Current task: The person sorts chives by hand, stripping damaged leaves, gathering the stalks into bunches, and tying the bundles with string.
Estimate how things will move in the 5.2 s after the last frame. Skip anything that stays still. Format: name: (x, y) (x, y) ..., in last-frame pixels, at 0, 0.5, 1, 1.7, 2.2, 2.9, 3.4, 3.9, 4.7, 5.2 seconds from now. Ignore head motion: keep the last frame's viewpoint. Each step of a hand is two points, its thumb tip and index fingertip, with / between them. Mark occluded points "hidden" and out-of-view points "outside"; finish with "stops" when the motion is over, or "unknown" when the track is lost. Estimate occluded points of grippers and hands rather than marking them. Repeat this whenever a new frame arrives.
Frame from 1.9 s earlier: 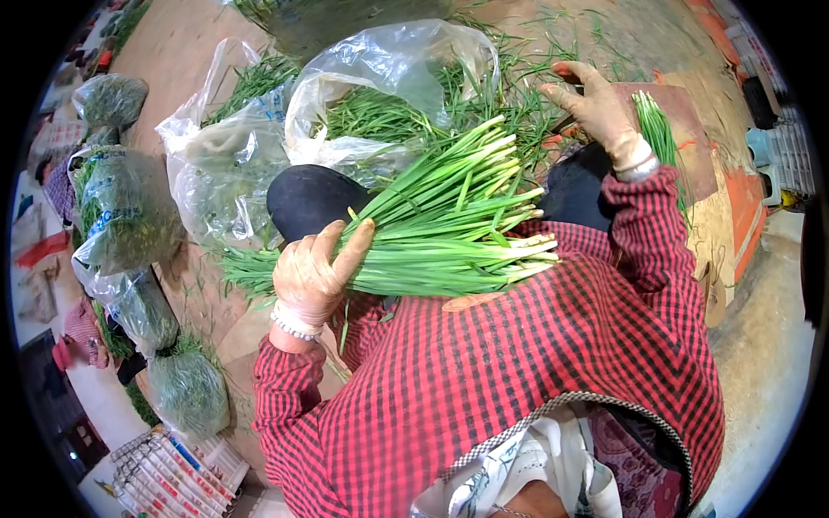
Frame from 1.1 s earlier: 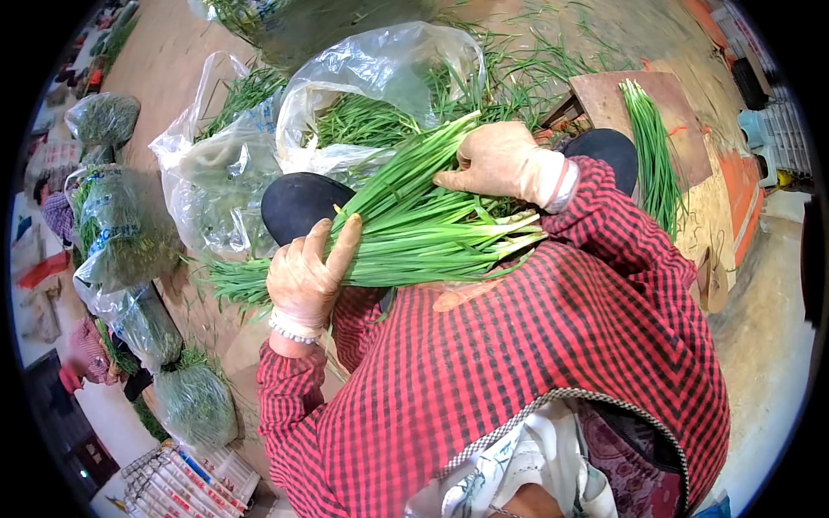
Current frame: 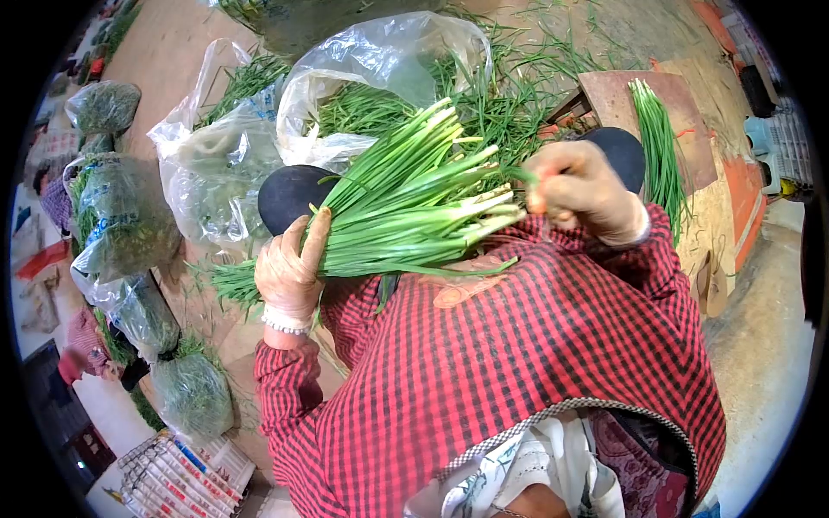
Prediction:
bunch of green chives: (395, 210) (394, 204) (384, 194) (365, 192) (369, 189) (353, 161) (393, 162) (420, 174) (410, 207) (419, 186)
left hand: (308, 247)/(328, 209) (306, 248)/(325, 201) (297, 237)/(313, 195) (289, 239)/(302, 192) (294, 244)/(314, 188) (314, 232)/(294, 177) (360, 242)/(346, 184) (380, 261)/(382, 201) (388, 268)/(388, 217) (386, 277)/(389, 226)
right hand: (540, 183)/(537, 197) (464, 131)/(466, 144) (503, 154)/(498, 149) (507, 141)/(503, 128) (459, 181)/(458, 168) (519, 105)/(512, 95) (436, 109)/(456, 80) (506, 66)/(494, 70) (421, 154)/(398, 125) (564, 38)/(546, 34)

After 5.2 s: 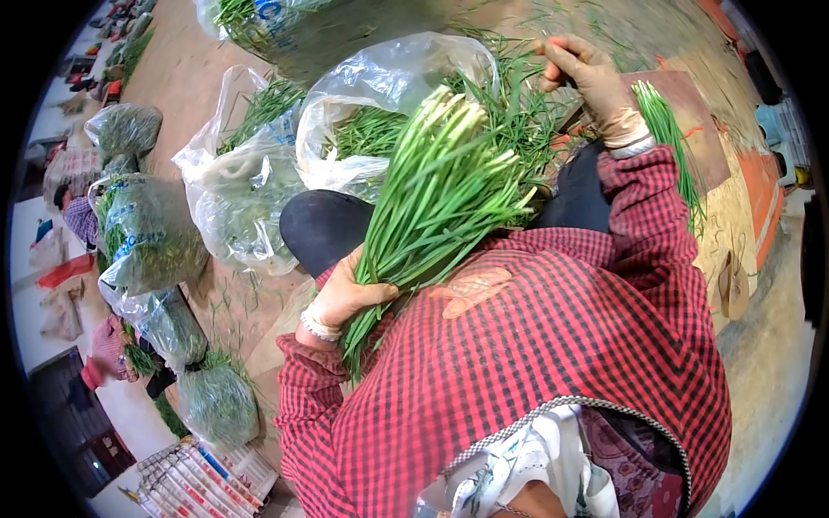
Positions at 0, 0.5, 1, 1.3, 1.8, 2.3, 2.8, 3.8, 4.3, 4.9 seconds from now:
bunch of green chives: (425, 207) (440, 214) (393, 191) (395, 195) (420, 200) (430, 207) (414, 202) (416, 203) (426, 201) (372, 183)
left hand: (396, 293)/(399, 246) (411, 292)/(412, 246) (379, 272)/(379, 237) (382, 287)/(381, 248) (400, 292)/(402, 257) (410, 290)/(411, 251) (393, 294)/(395, 259) (392, 298)/(395, 262) (398, 294)/(400, 261) (357, 260)/(384, 255)
right hand: (551, 51)/(535, 49) (448, 122)/(437, 115) (545, 92)/(550, 70) (505, 94)/(498, 98) (457, 137)/(452, 92) (463, 143)/(461, 133) (564, 85)/(578, 67) (569, 52)/(576, 28) (512, 117)/(502, 106) (520, 119)/(515, 118)

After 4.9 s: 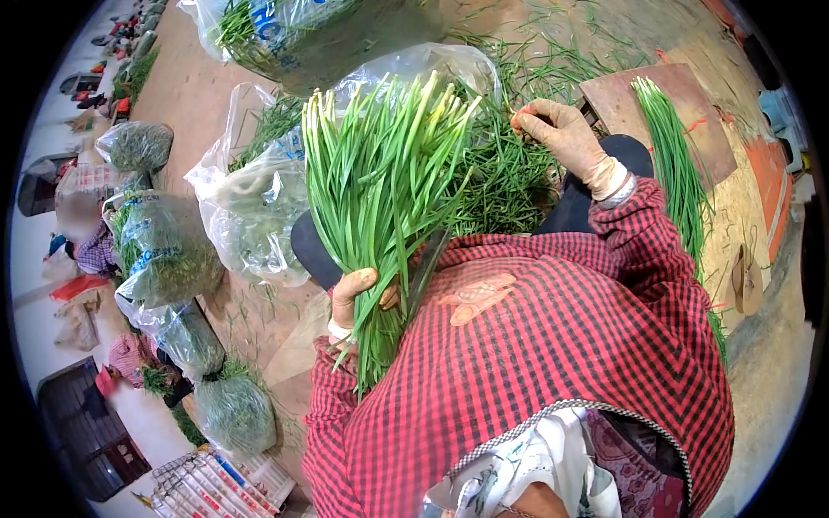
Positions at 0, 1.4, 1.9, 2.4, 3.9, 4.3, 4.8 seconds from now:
bunch of green chives: (376, 197) (396, 197) (362, 194) (351, 197) (472, 129) (447, 156) (468, 201)
left hand: (364, 271)/(390, 266) (395, 292)/(396, 254) (353, 277)/(381, 275) (349, 284)/(373, 270) (357, 146)/(390, 95) (353, 146)/(388, 109) (383, 132)/(404, 87)
right hand: (516, 126)/(512, 125) (448, 101)/(450, 98) (536, 120)/(531, 86) (521, 144)/(521, 145) (494, 192)/(497, 90) (445, 153)/(455, 87) (411, 117)/(423, 77)

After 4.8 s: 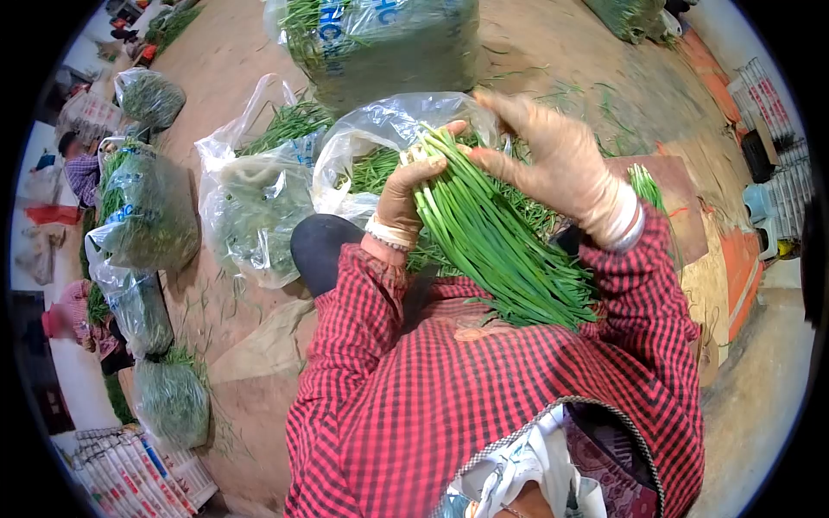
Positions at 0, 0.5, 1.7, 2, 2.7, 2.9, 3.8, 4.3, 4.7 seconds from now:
bunch of green chives: (490, 240) (499, 248) (418, 226) (452, 224) (592, 174) (746, 176) (650, 239) (664, 197) (664, 197)
open clear plastic bag of chives: (382, 155) (382, 155) (382, 155) (382, 155) (382, 155) (382, 155) (419, 150) (377, 159) (379, 179)
left hand: (439, 161)/(458, 129) (432, 151)/(443, 126) (290, 210)/(291, 174) (404, 179)/(412, 140) (592, 156)/(563, 77) (756, 138)/(721, 57) (341, 177)/(344, 178) (319, 172)/(314, 182) (342, 198)/(340, 196)
right hand: (475, 156)/(486, 126) (423, 184)/(425, 89) (514, 155)/(513, 141) (447, 140)/(439, 116) (517, 251)/(567, 87) (703, 156)/(716, 91) (650, 196)/(665, 179) (391, 149)/(404, 144) (356, 172)/(372, 167)

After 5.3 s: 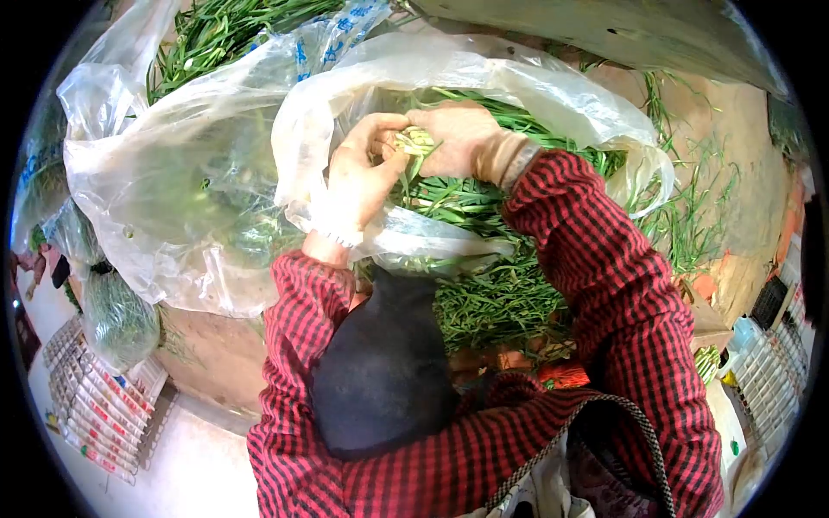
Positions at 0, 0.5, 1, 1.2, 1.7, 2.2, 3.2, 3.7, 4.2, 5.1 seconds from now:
bunch of green chives: (499, 136) (501, 158) (696, 262) (709, 334) (654, 507) (663, 370) (648, 368) (627, 472) outside outside
left hand: (400, 162)/(399, 131) (449, 160)/(421, 88) (439, 172)/(436, 130) (493, 186)/(483, 154) (716, 489)/(733, 462) (649, 364)/(639, 360) (663, 388)/(658, 390) (597, 483)/(600, 469) outside outside
right hand: (425, 175)/(418, 137) (495, 145)/(488, 122) (784, 313)/(789, 280) (782, 364)/(792, 335) unknown

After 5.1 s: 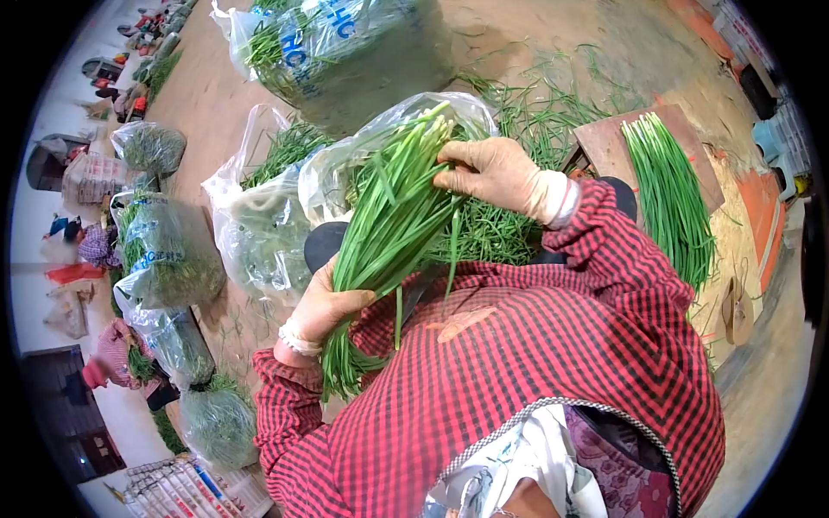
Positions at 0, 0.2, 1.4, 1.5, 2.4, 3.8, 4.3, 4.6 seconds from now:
bunch of green chives: (389, 227) (386, 234) (380, 234) (392, 233) (416, 246) (422, 224) (421, 235) (416, 229)
left hand: (375, 296)/(373, 253) (366, 304)/(371, 262) (351, 305)/(350, 250) (358, 301)/(360, 244) (367, 304)/(387, 246) (364, 289)/(378, 233) (375, 293)/(374, 242) (360, 291)/(368, 239)
right hand: (442, 184)/(441, 160) (449, 180)/(446, 177) (501, 144)/(512, 126) (458, 185)/(471, 122) (485, 154)/(504, 129) (475, 150)/(469, 144) (582, 90)/(575, 84) (513, 141)/(505, 122)

